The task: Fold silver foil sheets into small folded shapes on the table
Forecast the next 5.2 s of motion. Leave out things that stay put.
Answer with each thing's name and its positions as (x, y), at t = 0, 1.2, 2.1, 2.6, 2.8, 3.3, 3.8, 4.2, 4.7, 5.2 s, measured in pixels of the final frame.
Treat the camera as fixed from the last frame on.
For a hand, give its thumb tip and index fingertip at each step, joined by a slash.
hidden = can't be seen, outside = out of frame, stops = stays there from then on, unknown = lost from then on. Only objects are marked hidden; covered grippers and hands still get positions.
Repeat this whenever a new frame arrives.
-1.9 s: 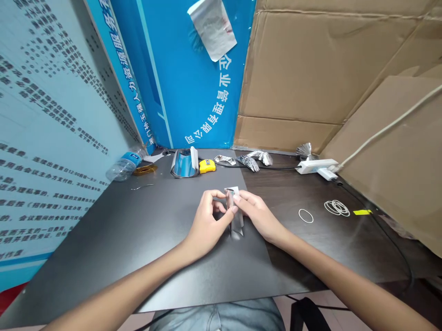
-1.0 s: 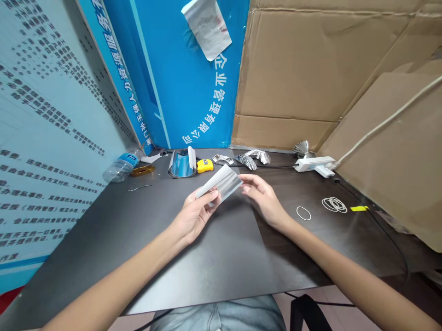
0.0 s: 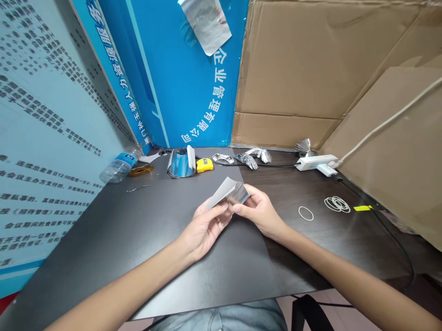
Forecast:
pleated silver foil sheet: (228, 195) (227, 205) (235, 223) (233, 225) (230, 223) (231, 223) (226, 214) (227, 216) (222, 211) (223, 212)
left hand: (229, 205)/(228, 194) (227, 200)/(226, 197) (229, 201)/(229, 202) (229, 201)/(227, 206) (225, 197)/(222, 204) (224, 196)/(220, 205) (219, 192)/(216, 199) (219, 192)/(216, 199) (214, 188)/(211, 197) (212, 188)/(210, 194)
right hand: (231, 207)/(231, 196) (230, 209)/(230, 196) (233, 199)/(231, 199) (230, 202)/(228, 201) (227, 203)/(226, 205) (226, 204)/(228, 207) (226, 202)/(226, 209) (227, 202)/(230, 209) (226, 203)/(225, 211) (227, 202)/(226, 212)

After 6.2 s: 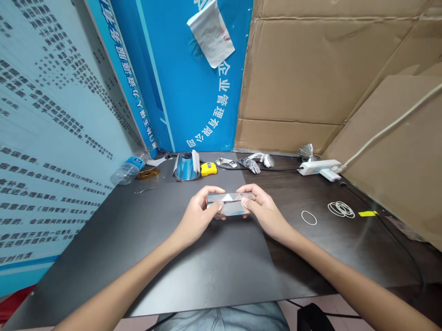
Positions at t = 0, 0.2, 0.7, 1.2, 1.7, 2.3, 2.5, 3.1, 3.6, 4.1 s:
pleated silver foil sheet: (229, 204) (231, 204) (231, 205) (235, 202) (240, 212) (238, 232) (233, 228) (226, 227) (226, 224) (224, 223)
left hand: (223, 201)/(222, 193) (227, 205)/(229, 194) (227, 202)/(233, 196) (232, 207)/(230, 188) (233, 218)/(236, 207) (230, 205)/(229, 207) (227, 204)/(226, 208) (222, 211)/(226, 212) (224, 229)/(228, 209) (220, 224)/(228, 209)
right hand: (240, 200)/(237, 194) (243, 202)/(242, 194) (244, 199)/(243, 196) (245, 193)/(241, 188) (238, 215)/(234, 215) (236, 207)/(234, 203) (231, 210)/(231, 200) (233, 217)/(224, 219) (238, 227)/(223, 232) (237, 244)/(223, 246)

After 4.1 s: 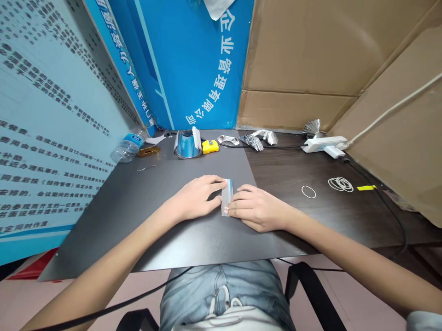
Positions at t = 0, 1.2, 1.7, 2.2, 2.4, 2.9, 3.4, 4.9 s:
left hand: (223, 197)/(230, 185) (232, 215)/(230, 186) (231, 214)/(227, 176) (226, 212)/(222, 170) (226, 200)/(229, 180) (225, 185)/(226, 188) (229, 192)/(229, 194) (224, 176)/(232, 194)
right hand: (239, 214)/(226, 216) (237, 199)/(223, 200) (238, 185)/(226, 183) (238, 178)/(229, 184) (236, 185)/(231, 178) (234, 182)/(232, 179) (237, 183)/(237, 181) (237, 187)/(236, 188)

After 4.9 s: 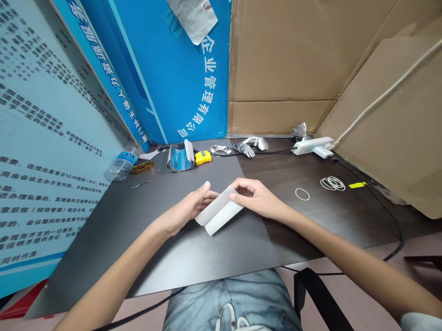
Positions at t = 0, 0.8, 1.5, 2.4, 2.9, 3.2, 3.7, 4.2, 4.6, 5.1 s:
pleated silver foil sheet: (220, 211) (221, 200) (221, 203) (213, 200) (217, 203) (216, 202) (214, 199) (215, 200) (218, 197) (214, 193)
left hand: (215, 188)/(226, 205) (222, 196)/(222, 200) (220, 195)/(214, 192) (220, 192)/(213, 187) (222, 195)/(215, 190) (221, 196)/(215, 191) (218, 191)/(218, 191) (222, 197)/(218, 193) (225, 202)/(218, 206) (217, 202)/(213, 204)
right hand: (229, 197)/(229, 198) (226, 194)/(225, 192) (228, 195)/(225, 193) (230, 192)/(222, 189) (229, 196)/(220, 194) (228, 201)/(218, 196) (225, 192)/(219, 196) (226, 189)/(224, 190) (230, 187)/(229, 186) (228, 193)/(230, 192)

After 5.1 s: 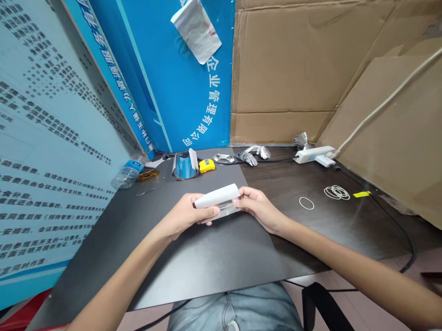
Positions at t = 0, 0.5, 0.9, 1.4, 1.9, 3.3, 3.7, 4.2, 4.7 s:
pleated silver foil sheet: (219, 201) (222, 195) (223, 191) (227, 205) (226, 201) (221, 203) (222, 204) (224, 216) (231, 212)
left hand: (222, 210)/(218, 212) (219, 198)/(218, 192) (218, 198)/(219, 190) (216, 204)/(216, 206) (218, 205)/(222, 205) (219, 199)/(218, 202) (219, 200)/(218, 202) (222, 201)/(226, 206) (220, 213)/(228, 208)
right hand: (232, 201)/(234, 201) (234, 197)/(235, 195) (237, 197)/(237, 192) (246, 199)/(242, 206) (240, 204)/(243, 202) (240, 190)/(235, 183) (239, 198)/(231, 192) (240, 207)/(230, 198) (237, 202)/(231, 201)

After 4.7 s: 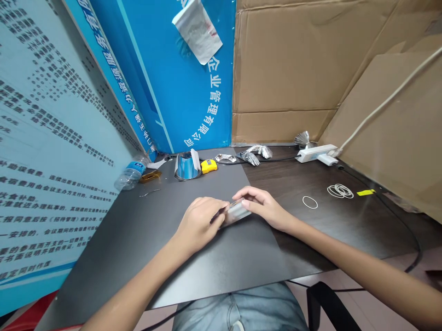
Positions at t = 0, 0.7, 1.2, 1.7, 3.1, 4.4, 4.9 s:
pleated silver foil sheet: (235, 212) (231, 211) (231, 216) (234, 218) (220, 201) (221, 211) (228, 216)
left hand: (224, 214)/(232, 208) (227, 207)/(236, 207) (227, 208)/(221, 227) (232, 212)/(240, 215) (224, 197)/(218, 189) (219, 212)/(223, 212) (220, 216)/(224, 216)
right hand: (241, 202)/(235, 201) (241, 212)/(234, 201) (244, 220)/(229, 199) (236, 200)/(237, 203) (241, 186)/(227, 191) (235, 218)/(229, 221) (235, 219)/(231, 220)

